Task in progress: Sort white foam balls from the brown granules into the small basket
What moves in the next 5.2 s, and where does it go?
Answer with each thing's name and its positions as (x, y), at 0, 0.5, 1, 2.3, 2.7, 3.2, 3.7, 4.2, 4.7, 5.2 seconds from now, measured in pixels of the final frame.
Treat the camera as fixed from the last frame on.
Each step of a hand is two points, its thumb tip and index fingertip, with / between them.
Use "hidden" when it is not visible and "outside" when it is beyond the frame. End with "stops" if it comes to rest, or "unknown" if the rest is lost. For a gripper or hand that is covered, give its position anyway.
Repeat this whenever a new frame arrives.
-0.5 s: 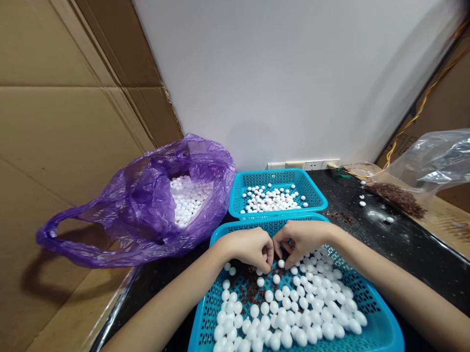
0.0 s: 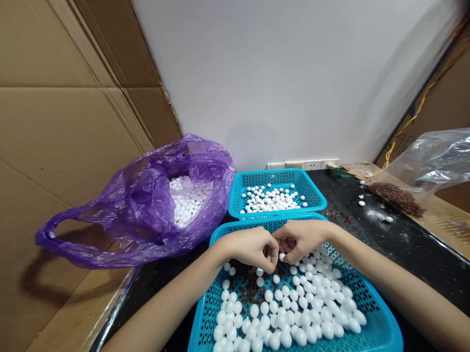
white foam ball: (282, 257) (284, 240) (287, 216) (286, 214) (285, 215) (286, 213) (284, 206) (281, 204) (277, 203) (279, 199)
left hand: (269, 269)/(275, 273) (281, 257)/(278, 254) (278, 227)/(271, 226) (278, 220)/(272, 221) (280, 220)/(273, 220) (280, 219)/(274, 219) (279, 214)/(275, 215) (278, 211)/(275, 212) (277, 210)/(275, 211) (278, 206)/(273, 210)
right hand: (290, 262)/(281, 259) (288, 259)/(277, 248) (291, 226)/(289, 214) (289, 224)/(288, 214) (288, 225)/(289, 215) (288, 222)/(282, 206) (287, 211)/(285, 203) (284, 210)/(282, 202) (279, 207)/(277, 202) (283, 201)/(279, 198)

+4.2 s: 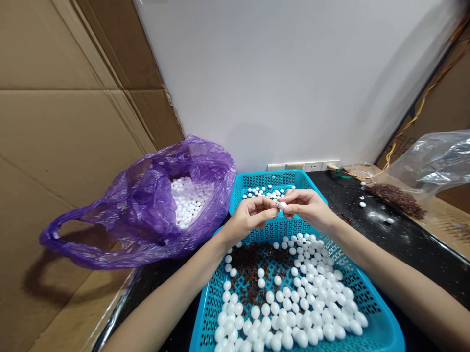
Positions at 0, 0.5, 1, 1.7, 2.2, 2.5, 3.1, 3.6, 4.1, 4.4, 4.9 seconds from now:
white foam ball: (282, 205) (278, 204) (280, 200) (281, 203) (278, 198) (279, 194) hidden hidden hidden hidden hidden
left hand: (280, 212)/(276, 212) (279, 211)/(276, 212) (280, 207)/(274, 211) (280, 211)/(274, 206) (278, 205)/(268, 201) (267, 193)/(263, 200) (282, 251)/(280, 255) (269, 257)/(273, 259) (277, 265)/(279, 267) (282, 276)/(283, 274) (284, 277)/(291, 277)
right hand: (285, 211)/(283, 203) (280, 208)/(278, 203) (284, 202)/(281, 199) (283, 207)/(281, 202) (283, 202)/(279, 198) (281, 198)/(277, 194) (276, 213)/(275, 213) (285, 239)/(278, 241) (286, 243)/(285, 245) (289, 258)/(285, 258) (298, 277)/(295, 272)

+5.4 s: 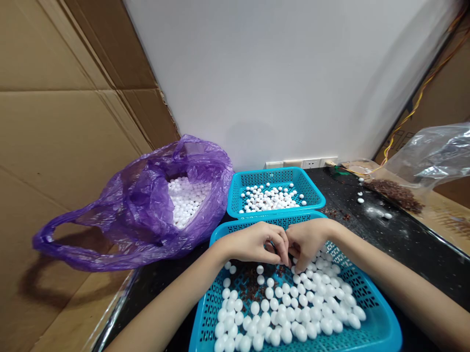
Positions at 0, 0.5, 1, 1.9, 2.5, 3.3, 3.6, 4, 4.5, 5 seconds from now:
white foam ball: (284, 256) (280, 250) (282, 206) (278, 200) (279, 202) (278, 201) (277, 201) (277, 203) (277, 203) (278, 198)
left hand: (282, 263)/(291, 269) (286, 242)/(292, 243) (278, 211)/(278, 203) (274, 203)/(263, 203) (276, 205)/(261, 205) (275, 206)/(267, 204) (274, 205)/(276, 199) (276, 206)/(275, 203) (277, 205)/(276, 202) (272, 202)/(274, 197)
right hand: (300, 274)/(299, 269) (284, 255)/(282, 250) (280, 203)/(280, 199) (281, 204)/(281, 199) (281, 207)/(284, 200) (281, 207)/(284, 200) (280, 206)/(283, 200) (280, 208)/(284, 202) (280, 207)/(283, 202) (280, 201)/(282, 199)

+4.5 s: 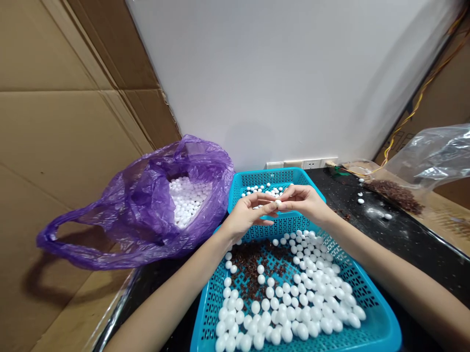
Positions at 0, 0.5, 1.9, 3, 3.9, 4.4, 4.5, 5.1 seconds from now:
white foam ball: (297, 278) (297, 278) (297, 278) (297, 278) (297, 278) (298, 277) (298, 277) (285, 192)
left hand: (278, 205)/(276, 202) (273, 202)/(275, 197) (269, 192)/(265, 198) (271, 256)/(272, 255) (271, 254)/(275, 261) (270, 262)/(271, 265) (269, 260)/(271, 262) (284, 218)/(282, 219)
right hand: (281, 207)/(284, 202) (280, 201)/(283, 199) (278, 205)/(280, 199) (283, 236)/(278, 239) (285, 241)/(284, 242) (300, 284)/(295, 276) (303, 284)/(298, 278) (285, 197)/(283, 190)

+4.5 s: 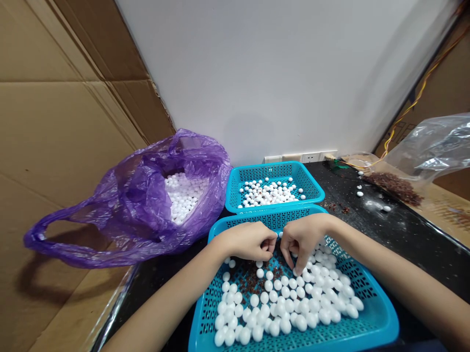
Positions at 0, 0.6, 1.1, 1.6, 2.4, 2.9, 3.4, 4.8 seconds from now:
white foam ball: (296, 271) (282, 186) (276, 188) (275, 191) (273, 193) (274, 194) (274, 192) hidden
left hand: (267, 254)/(269, 257) (281, 213)/(279, 214) (271, 199)/(269, 200) (271, 199)/(269, 199) (272, 198)/(271, 199) (273, 197)/(268, 199) (273, 197)/(269, 198) (284, 225)/(283, 228)
right hand: (301, 278)/(296, 272) (283, 191)/(280, 184) (281, 192)/(275, 185) (279, 195)/(274, 188) (277, 196)/(273, 189) (279, 195)/(275, 190) (280, 195)/(276, 188) (277, 188)/(277, 187)

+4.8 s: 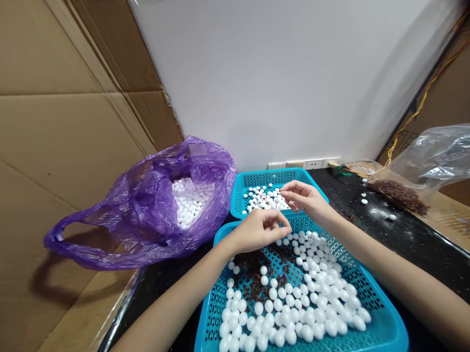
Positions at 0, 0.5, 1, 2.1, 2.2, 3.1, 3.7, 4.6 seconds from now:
white foam ball: (304, 288) (304, 288) (304, 288) (304, 289) (305, 289) (290, 186) (279, 195) (278, 196)
left hand: (290, 231)/(288, 234) (282, 273)/(288, 274) (283, 280)/(286, 278) (279, 259)/(282, 257) (279, 259)/(282, 256) (279, 208)/(279, 202) (273, 200)/(270, 188) (272, 201)/(271, 195)
right hand: (283, 194)/(283, 193) (278, 203)/(278, 204) (277, 208)/(276, 210) (305, 296)/(299, 286) (308, 300)/(301, 288) (293, 185)/(292, 186) (283, 198)/(281, 192) (281, 197)/(278, 194)

